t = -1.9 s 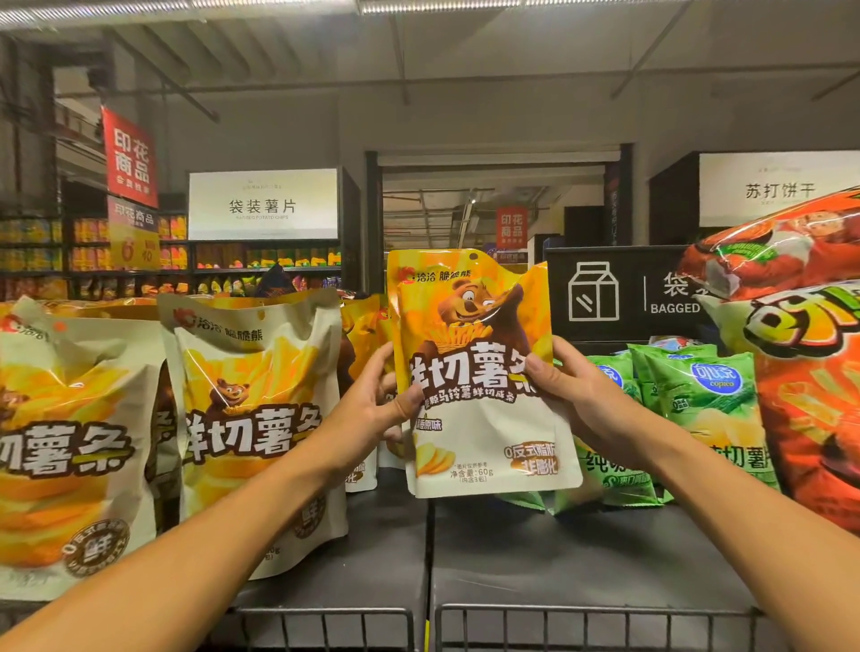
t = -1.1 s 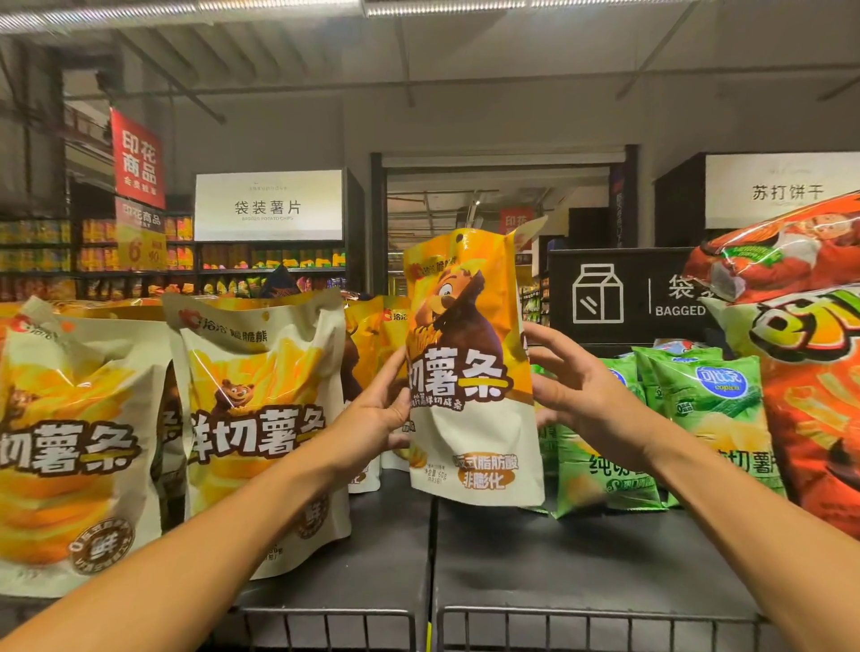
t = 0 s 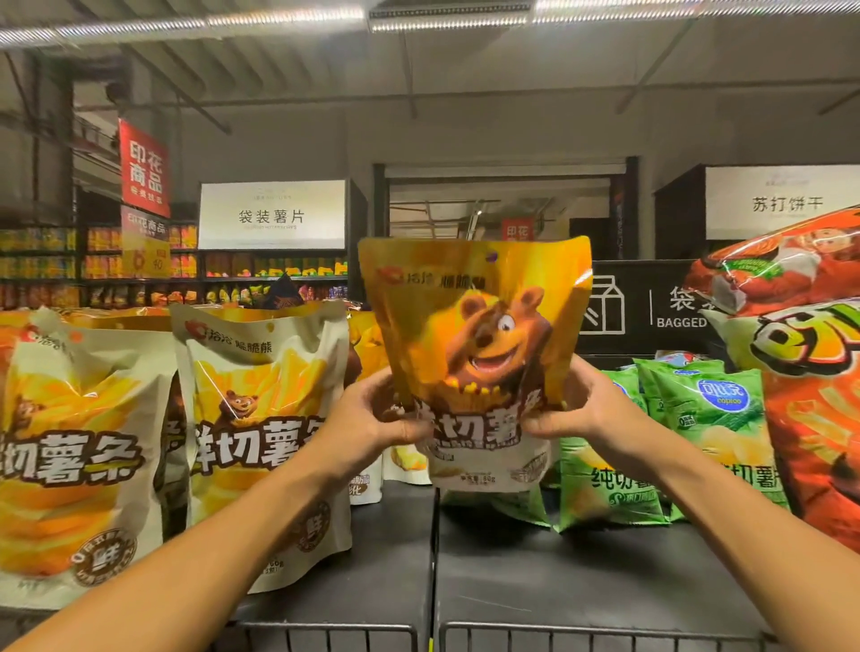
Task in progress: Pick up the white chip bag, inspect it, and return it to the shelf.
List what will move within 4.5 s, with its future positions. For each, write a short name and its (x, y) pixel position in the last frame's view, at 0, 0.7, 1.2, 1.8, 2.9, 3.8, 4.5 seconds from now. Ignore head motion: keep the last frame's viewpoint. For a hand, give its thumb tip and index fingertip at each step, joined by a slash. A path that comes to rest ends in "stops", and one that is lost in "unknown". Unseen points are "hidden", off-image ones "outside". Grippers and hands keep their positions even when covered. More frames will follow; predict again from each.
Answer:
white and yellow chip bag: (477, 363) (496, 391) (495, 396) (495, 403) (488, 360) (486, 413) (476, 410)
left hand: (433, 435)/(428, 380) (432, 449)/(435, 390) (433, 446)/(435, 394) (441, 441)/(446, 385) (441, 421)/(440, 377) (409, 371)/(427, 354) (416, 366)/(423, 353)
right hand: (521, 435)/(510, 365) (526, 447)/(494, 391) (528, 445)/(499, 395) (524, 437)/(512, 420) (551, 418)/(513, 375) (527, 358)/(516, 354) (534, 357)/(502, 349)

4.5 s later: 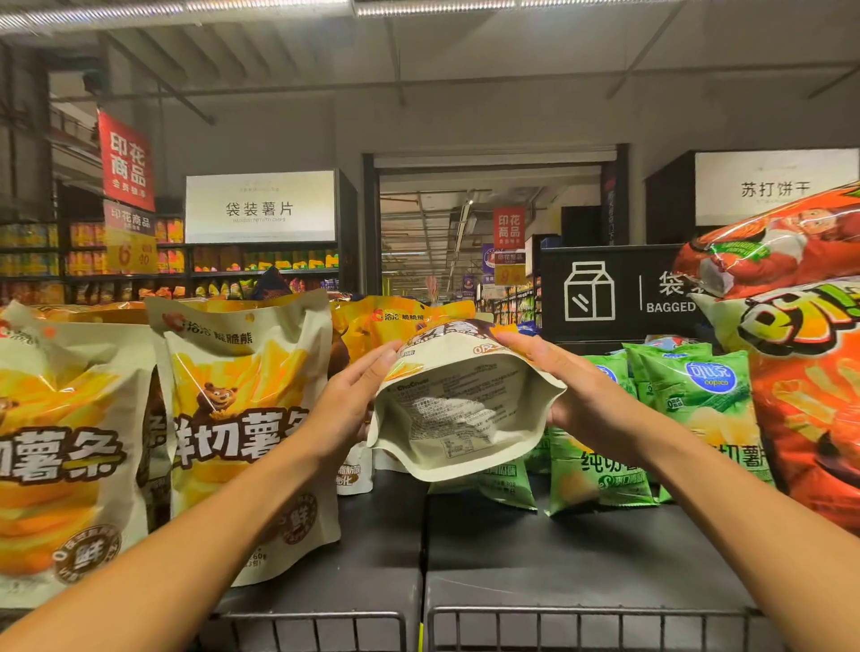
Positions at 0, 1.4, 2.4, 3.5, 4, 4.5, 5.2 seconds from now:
white and yellow chip bag: (464, 397) (466, 357) (457, 379) (462, 394) (457, 408) (458, 435) (459, 434)
left hand: (402, 354)/(410, 341) (399, 379)/(391, 334) (434, 413)/(402, 341) (431, 418)/(440, 372) (415, 380)/(438, 371) (430, 423)/(429, 370) (426, 453)/(398, 377)
right hand: (520, 342)/(489, 334) (509, 380)/(492, 357) (509, 404)/(490, 354) (506, 410)/(490, 353) (495, 418)/(506, 345) (503, 396)/(490, 372) (495, 404)/(497, 351)

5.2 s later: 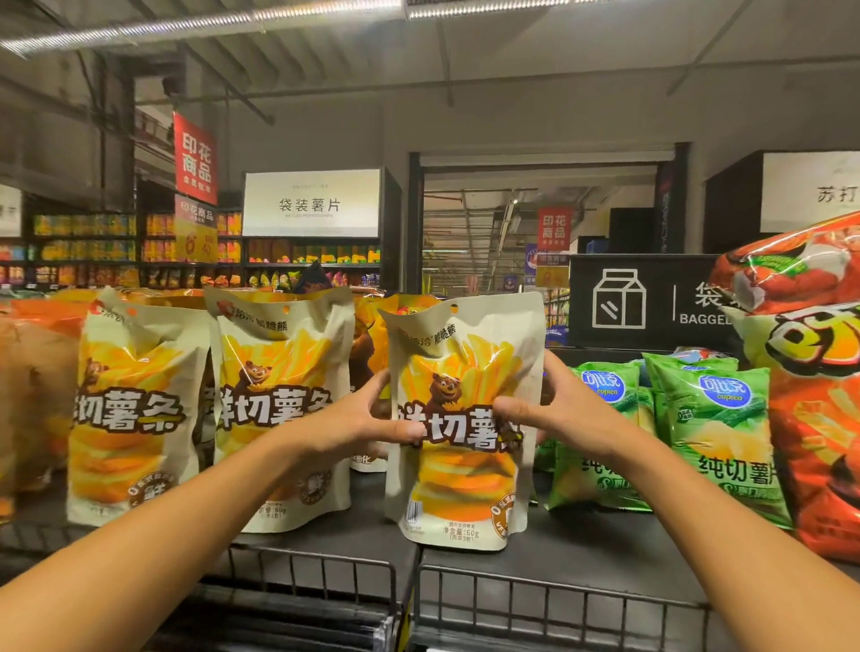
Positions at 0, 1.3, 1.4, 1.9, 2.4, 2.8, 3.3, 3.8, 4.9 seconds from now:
white and yellow chip bag: (462, 423) (476, 407) stops
white and yellow chip bag: (279, 406) (279, 406) (279, 406) (272, 407) (283, 344) (274, 345) (285, 361) (284, 362) (239, 375)
left hand: (429, 437)/(413, 369) (240, 351)/(231, 317) (226, 376)/(212, 338) (235, 461)/(245, 380) (263, 385)/(258, 325) (233, 377)/(273, 340) (245, 390)/(275, 344) (247, 395)/(272, 341) (212, 411)/(229, 375)
right hand: (493, 399)/(504, 352) (357, 357)/(384, 287) (311, 370)/(351, 298) (271, 454)/(343, 402) (278, 382)/(344, 343) (257, 382)/(315, 338) (271, 402)/(326, 350) (266, 410)/(331, 351) (234, 427)/(276, 362)

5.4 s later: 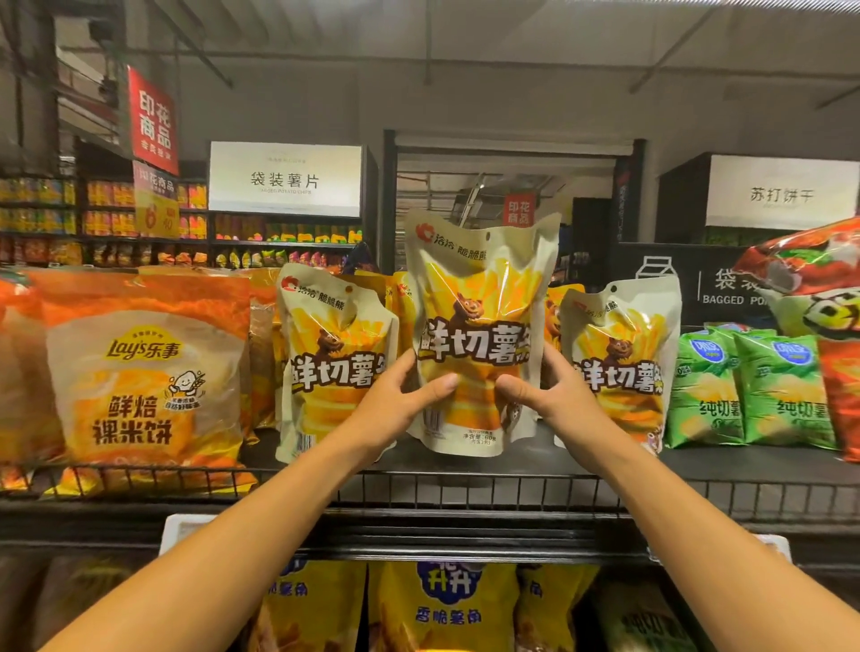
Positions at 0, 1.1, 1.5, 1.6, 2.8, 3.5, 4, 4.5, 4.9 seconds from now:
white and yellow chip bag: (477, 339) (551, 325) (586, 349) (597, 350) (568, 382) (540, 342) (520, 352) (512, 343) (522, 339)
left hand: (458, 381)/(447, 350) (518, 362)/(499, 342) (510, 398)/(501, 369) (506, 397)/(505, 369) (517, 341)/(537, 364) (527, 385)/(497, 306) (481, 411)/(478, 349) (495, 371)/(465, 328) (508, 350)/(439, 303)
right hand: (495, 381)/(505, 339) (594, 350)/(584, 322) (630, 406)/(644, 342) (644, 418)/(659, 346) (596, 376)/(567, 368) (538, 405)/(567, 323) (528, 399)/(540, 358) (540, 374)/(536, 322) (555, 366)/(550, 321)

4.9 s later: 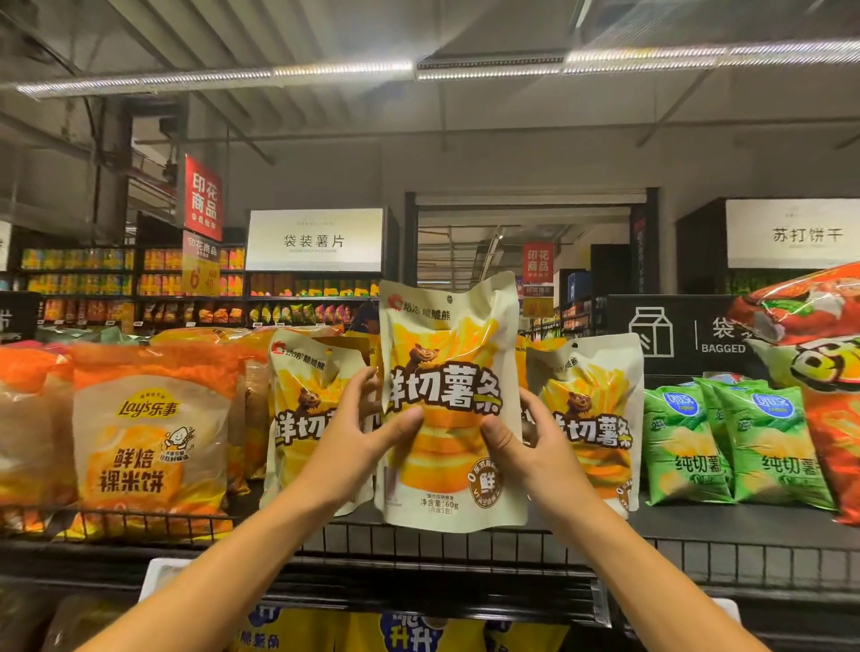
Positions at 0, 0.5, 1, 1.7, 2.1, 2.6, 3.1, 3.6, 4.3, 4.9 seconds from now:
white and yellow chip bag: (450, 401) (426, 410) (431, 409) (437, 416) (425, 410) (463, 381) (474, 383) (469, 427) (470, 427) (470, 418)
left hand: (430, 411)/(392, 366) (431, 424)/(423, 395) (382, 397)/(419, 404) (373, 409)/(408, 399) (395, 393)/(415, 400) (426, 397)/(430, 367) (441, 438)/(426, 405) (454, 475)/(443, 436) (445, 473)/(426, 436) (434, 441)/(404, 417)
right hand: (484, 424)/(494, 381) (478, 417)/(458, 401) (461, 455)/(476, 407) (463, 462)/(485, 402) (465, 435)/(478, 401) (455, 429)/(473, 386) (485, 437)/(492, 395) (497, 464)/(506, 427) (500, 461)/(513, 426) (514, 438)/(536, 404)

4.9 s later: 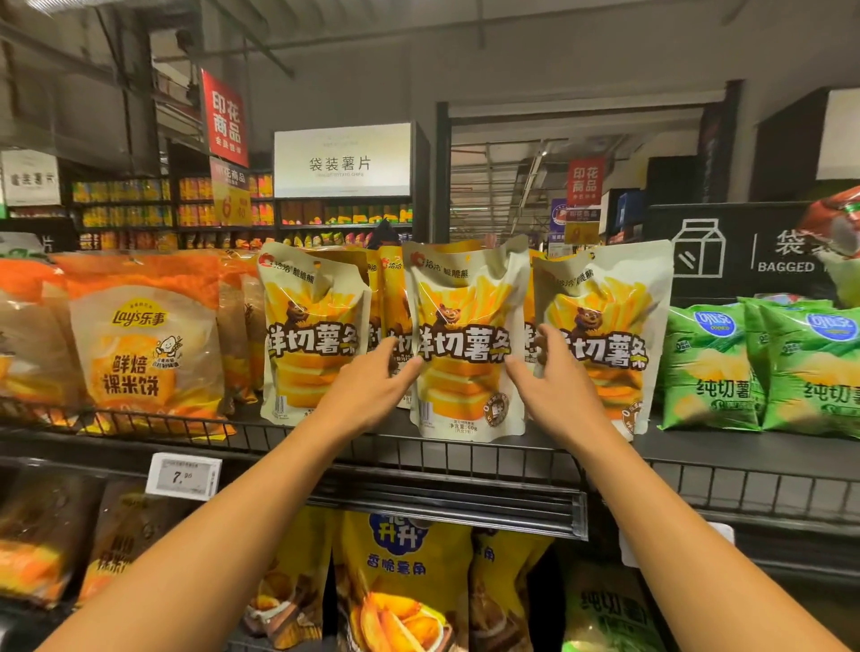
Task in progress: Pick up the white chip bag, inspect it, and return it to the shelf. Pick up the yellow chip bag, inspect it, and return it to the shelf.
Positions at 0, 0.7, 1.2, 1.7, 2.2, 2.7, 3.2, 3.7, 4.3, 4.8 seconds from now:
yellow potato wedge bag with blue logo: (402, 581) (402, 581) (402, 581) (402, 581) (314, 595) (305, 602) (283, 618) (220, 629) outside hidden
left hand: (423, 355)/(398, 332) (355, 457)/(351, 408) (248, 593)/(263, 570) (333, 588)/(318, 551) (366, 554)/(325, 555) (365, 589)/(346, 562) (347, 646)/(341, 569) outside/(323, 557) outside outside
right hand: (510, 354)/(539, 320) (518, 426)/(512, 408) (562, 594)/(545, 585) (448, 576)/(464, 585) (431, 556)/(454, 563) (414, 588)/(442, 559) (403, 613)/(440, 573) (373, 601)/(412, 556) outside outside

